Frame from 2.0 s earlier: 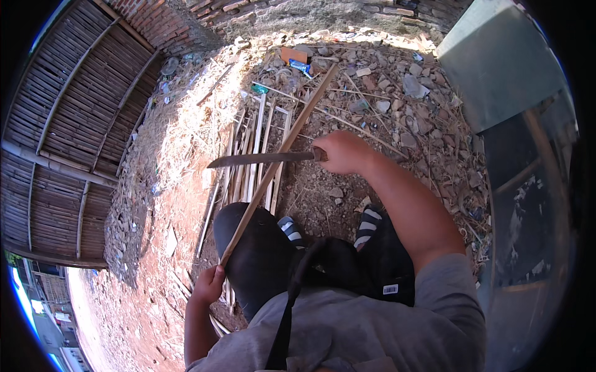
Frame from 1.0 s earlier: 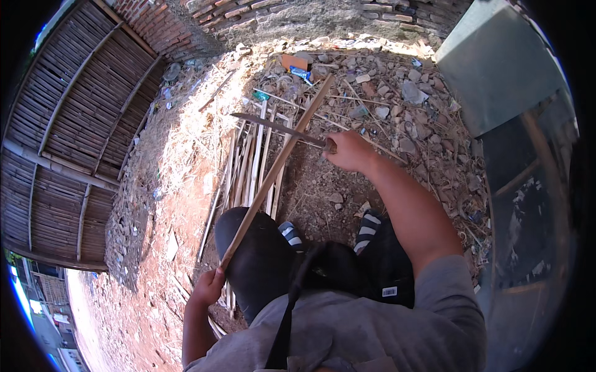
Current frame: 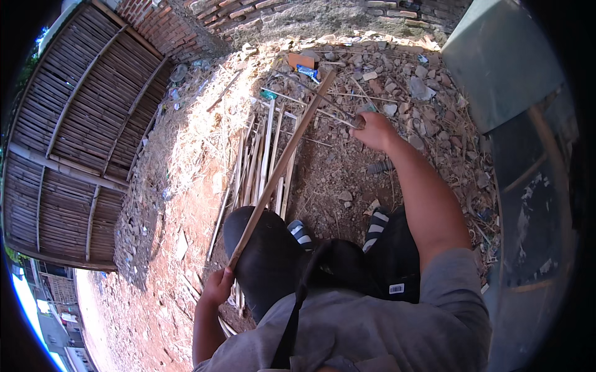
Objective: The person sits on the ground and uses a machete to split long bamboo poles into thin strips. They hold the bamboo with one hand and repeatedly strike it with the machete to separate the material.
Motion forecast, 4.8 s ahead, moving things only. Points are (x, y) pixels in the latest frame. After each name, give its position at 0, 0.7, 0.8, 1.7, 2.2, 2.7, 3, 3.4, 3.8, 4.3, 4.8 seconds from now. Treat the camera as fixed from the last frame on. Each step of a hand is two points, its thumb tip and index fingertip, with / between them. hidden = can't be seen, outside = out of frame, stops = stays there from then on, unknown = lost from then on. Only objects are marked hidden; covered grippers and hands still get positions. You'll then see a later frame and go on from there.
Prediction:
machete: (321, 97) (299, 131) (287, 141) (281, 177) (274, 187) (276, 198) (293, 130) (291, 140) (269, 178) (267, 182) (271, 190)
left hand: (229, 267)/(231, 281) (227, 263)/(233, 283) (227, 264)/(234, 284) (227, 272)/(235, 291) (228, 269)/(236, 290) (227, 269)/(235, 291) (228, 267)/(235, 290) (226, 268)/(233, 291) stops
right hand: (351, 134)/(354, 127) (338, 151)/(339, 146) (331, 160)/(331, 154) (333, 172)/(335, 164) (323, 178)/(324, 170) (320, 186)/(322, 176) (329, 159)/(335, 150) (327, 165)/(332, 155) (315, 177)/(319, 166) (316, 177)/(316, 166) (323, 178)/(328, 166)

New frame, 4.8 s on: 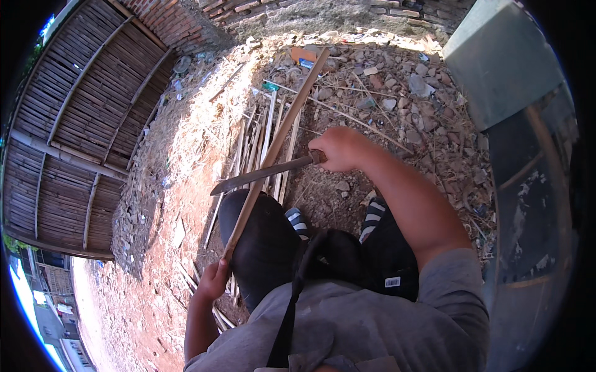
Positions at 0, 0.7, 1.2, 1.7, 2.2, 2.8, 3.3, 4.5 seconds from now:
machete: (270, 171) (300, 112) (315, 99) (314, 98) (324, 97) (277, 144) (279, 146) (305, 116)
left hand: (223, 258)/(228, 277) (221, 250)/(226, 273) (223, 250)/(227, 270) (222, 248)/(227, 270) (221, 247)/(227, 269) (231, 253)/(223, 259) stops
right hand: (321, 161)/(327, 150) (332, 141)/(339, 135) (342, 132)/(348, 122) (343, 132)/(349, 124) (344, 130)/(352, 123) (321, 161)/(328, 147) (327, 159)/(329, 149) (340, 146)/(344, 138)

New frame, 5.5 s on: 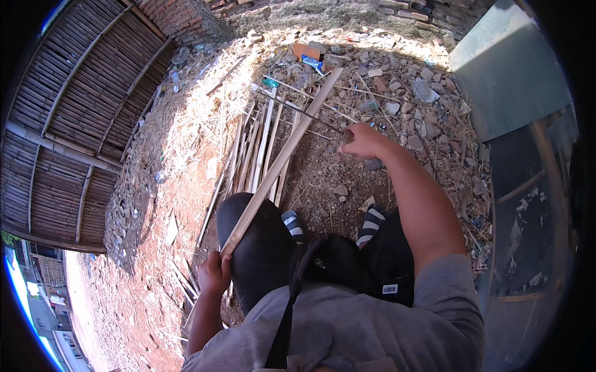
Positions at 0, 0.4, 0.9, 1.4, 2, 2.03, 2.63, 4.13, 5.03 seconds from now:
machete: (305, 113) (282, 159) (280, 175) (277, 187) (294, 130) (305, 116) (323, 114) (324, 121) (283, 172)
long flat bamboo strip: (279, 163) (285, 163) (286, 163) (288, 168) (283, 162) (283, 162) (291, 167) (285, 166) (290, 168)
right hand: (339, 155)/(344, 144) (335, 174)/(336, 162) (333, 174)/(333, 161) (330, 178)/(331, 167) (338, 161)/(341, 149) (342, 153)/(346, 143) (349, 145)/(354, 140) (346, 148)/(349, 141) (330, 181)/(336, 164)

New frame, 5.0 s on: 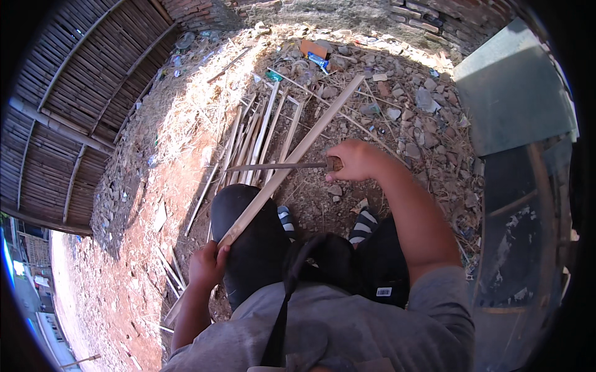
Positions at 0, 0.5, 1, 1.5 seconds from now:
machete: (284, 166) (289, 144) (285, 141) (292, 138)
right hand: (331, 180)/(338, 163) (334, 169)/(336, 157) (335, 164)/(330, 150) (338, 165)/(333, 148)

